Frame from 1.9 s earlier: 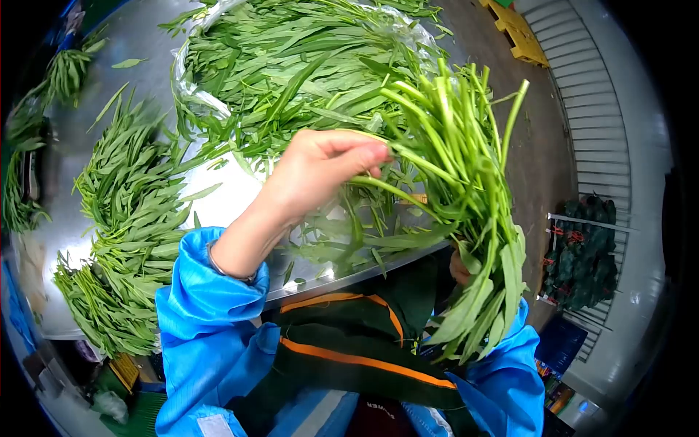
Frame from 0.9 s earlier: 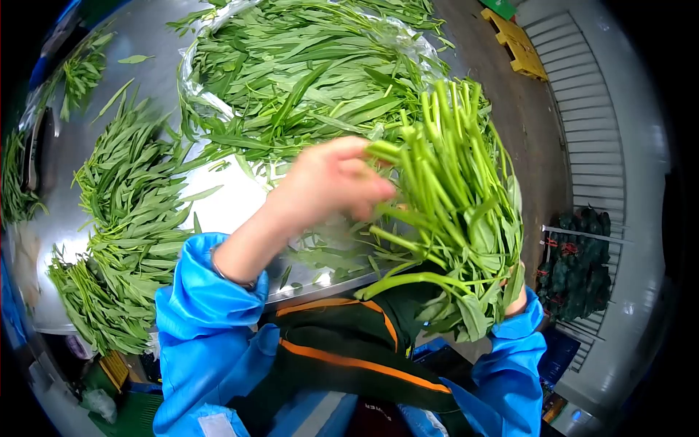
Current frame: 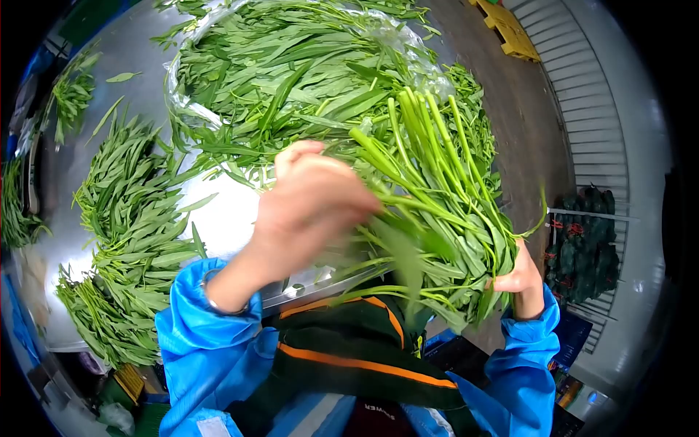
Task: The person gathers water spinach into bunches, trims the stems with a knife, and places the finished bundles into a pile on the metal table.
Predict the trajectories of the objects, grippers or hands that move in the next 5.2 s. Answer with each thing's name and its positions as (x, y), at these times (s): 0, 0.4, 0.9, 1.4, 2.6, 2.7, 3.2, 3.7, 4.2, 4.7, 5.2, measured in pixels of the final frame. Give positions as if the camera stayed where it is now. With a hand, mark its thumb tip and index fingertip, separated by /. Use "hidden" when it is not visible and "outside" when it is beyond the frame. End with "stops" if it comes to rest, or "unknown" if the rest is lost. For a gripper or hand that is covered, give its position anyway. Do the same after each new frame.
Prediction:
water spinach bunch: (448, 208) (429, 219) (443, 219) (454, 235) (423, 281) (407, 254) (378, 222) (354, 216) (351, 210) (362, 209) (329, 201)
left hand: (356, 214)/(368, 204) (359, 218)/(370, 154) (397, 243)/(432, 201) (409, 227)/(437, 199) (346, 332)/(388, 258) (366, 312)/(384, 280) (374, 280)/(375, 262) (354, 270)/(358, 259) (346, 264)/(352, 255) (369, 266)/(372, 253) (349, 259)/(354, 252)
right hand: (485, 285)/(473, 232) (480, 281)/(481, 255) (485, 267)/(469, 247) (478, 275)/(461, 251) (486, 271)/(434, 250) (443, 217)/(407, 179) (380, 276)/(391, 261) (376, 266)/(373, 259) (376, 266)/(370, 248) (399, 259)/(404, 254) (382, 251)/(383, 253)

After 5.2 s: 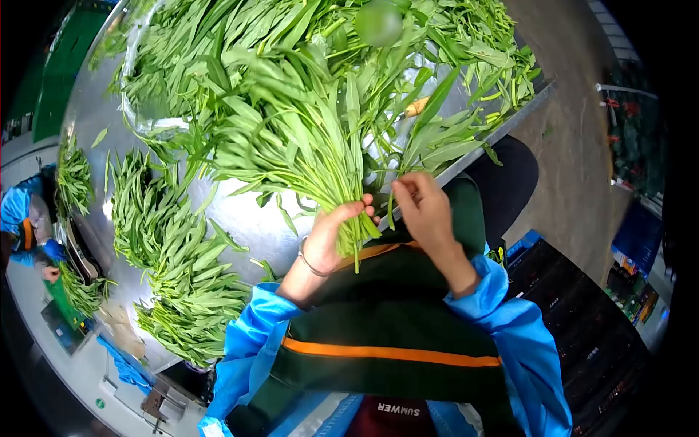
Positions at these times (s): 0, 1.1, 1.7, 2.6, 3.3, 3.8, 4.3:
water spinach bunch: (311, 147) (294, 133) (298, 123) (354, 187) (353, 168) (384, 147) (352, 170)
left hand: (358, 206)/(365, 194) (332, 189)/(332, 174) (370, 188)/(369, 177) (246, 160)/(290, 132) (173, 164)/(231, 124) (74, 229)/(95, 166) (359, 284)/(396, 292)
right hand: (397, 185)/(402, 185) (351, 196)/(352, 194) (339, 213)/(377, 148) (411, 268)/(389, 252) (402, 268)/(382, 249) (398, 261)/(387, 250) (398, 300)/(379, 288)

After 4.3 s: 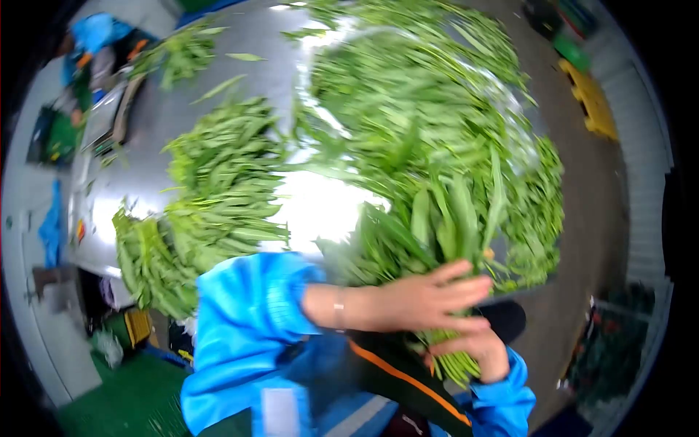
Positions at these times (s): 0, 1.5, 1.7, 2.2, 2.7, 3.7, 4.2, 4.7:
water spinach bunch: (426, 262) (180, 82) stops
water spinach bunch: hidden hidden hidden hidden hidden (475, 155) (480, 155) (518, 131)
left hand: (445, 323)/(489, 323) (427, 97)/(432, 90) (493, 113)/(495, 92) (506, 109)/(503, 100) (515, 159)/(509, 152) (489, 148)/(511, 108) (488, 144)/(502, 125) (511, 132)/(524, 80)
right hand: (438, 351)/(428, 339) (488, 288)/(487, 282) (482, 296)/(482, 288) (528, 318)/(530, 313) (531, 308)/(533, 303) (528, 304)/(531, 298) (532, 302)/(534, 296) (533, 151)/(524, 137)

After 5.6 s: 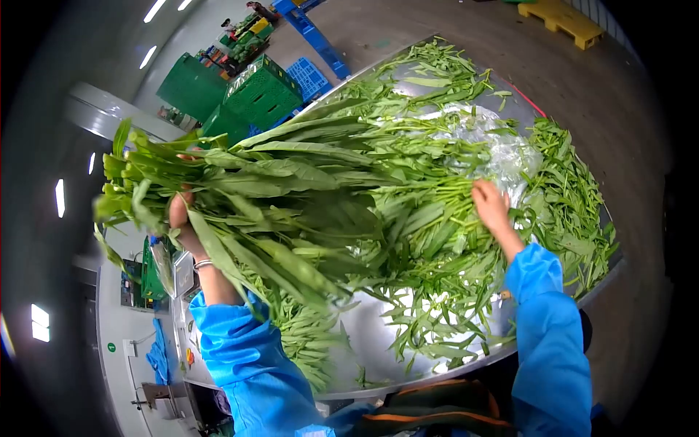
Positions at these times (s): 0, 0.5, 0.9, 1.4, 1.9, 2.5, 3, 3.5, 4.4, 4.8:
water spinach bunch: (246, 197) (442, 282) (320, 296) (321, 284) (392, 328) (401, 340) (413, 342) (405, 349) (361, 302) (386, 276)
wooden-handled knife: (499, 295) (499, 295) (499, 295) (499, 295) (507, 303) (466, 308) (462, 309) (463, 318) (463, 317) (491, 301)
left hand: (175, 193)/(189, 165) (443, 317)/(426, 257) (257, 270)/(265, 238) (263, 259)/(274, 237) (394, 321)/(406, 323) (423, 323)/(429, 327) (410, 338)/(429, 335) (422, 342)/(434, 326) (380, 304)/(392, 290) (357, 253)/(347, 212)
right hand: (473, 193)/(476, 182) (421, 300)/(426, 263) (527, 289)/(532, 266) (506, 323)/(505, 308) (518, 307)/(518, 300) (467, 328)/(469, 314) (455, 317)/(466, 314) (465, 325)/(473, 323) (462, 333)/(471, 329) (528, 284)/(529, 249)

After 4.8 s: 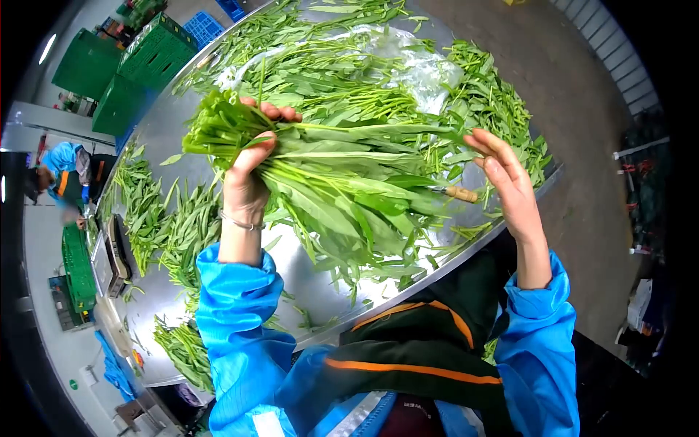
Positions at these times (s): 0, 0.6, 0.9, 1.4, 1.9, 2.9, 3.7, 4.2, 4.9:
water spinach bunch: (311, 169) (375, 155) (388, 143) (470, 145) (399, 204) (453, 217) (461, 219) (456, 213) (455, 222)
left hand: (269, 142)/(251, 98) (342, 125)/(363, 96) (412, 174)/(423, 155) (269, 194)/(267, 190) (352, 225)/(324, 190) (279, 187)/(276, 172) (314, 180)/(317, 157) (284, 170)/(285, 162) (226, 162)/(224, 148)
right hand: (487, 161)/(476, 131) (394, 217)/(396, 148) (417, 231)/(436, 130) (461, 209)/(473, 146) (480, 225)/(454, 161) (496, 251)/(499, 174) (511, 247)/(495, 224) (501, 256)/(488, 212) (495, 270)/(477, 232)

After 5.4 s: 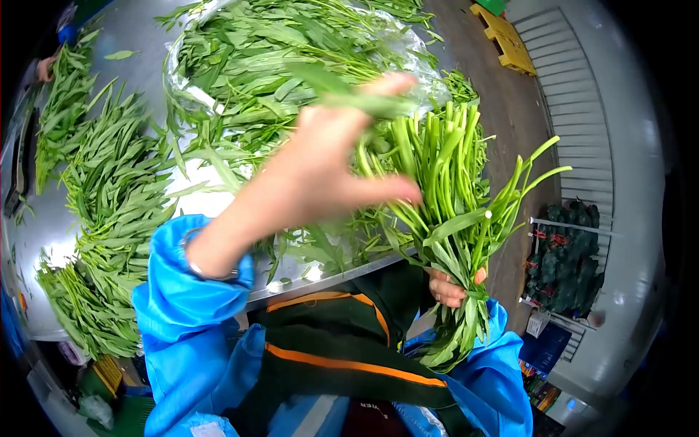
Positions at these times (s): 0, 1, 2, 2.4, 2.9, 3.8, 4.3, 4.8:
water spinach bunch: (453, 224) (487, 268) (453, 235) (440, 219) (441, 214) (452, 212) (443, 223) (440, 224)
left hand: (404, 154)/(399, 93) (354, 139)/(365, 132) (336, 114)/(351, 120) (397, 175)/(382, 152) (369, 185)/(369, 156) (258, 78)/(255, 66) (270, 107)/(279, 102) (303, 91)/(312, 90)
right hand: (481, 275)/(443, 260) (501, 288)/(465, 283) (485, 283)/(441, 273) (457, 277)/(430, 259) (464, 272)/(450, 215) (464, 271)/(479, 213) (466, 281)/(484, 215) (479, 289)/(472, 223)

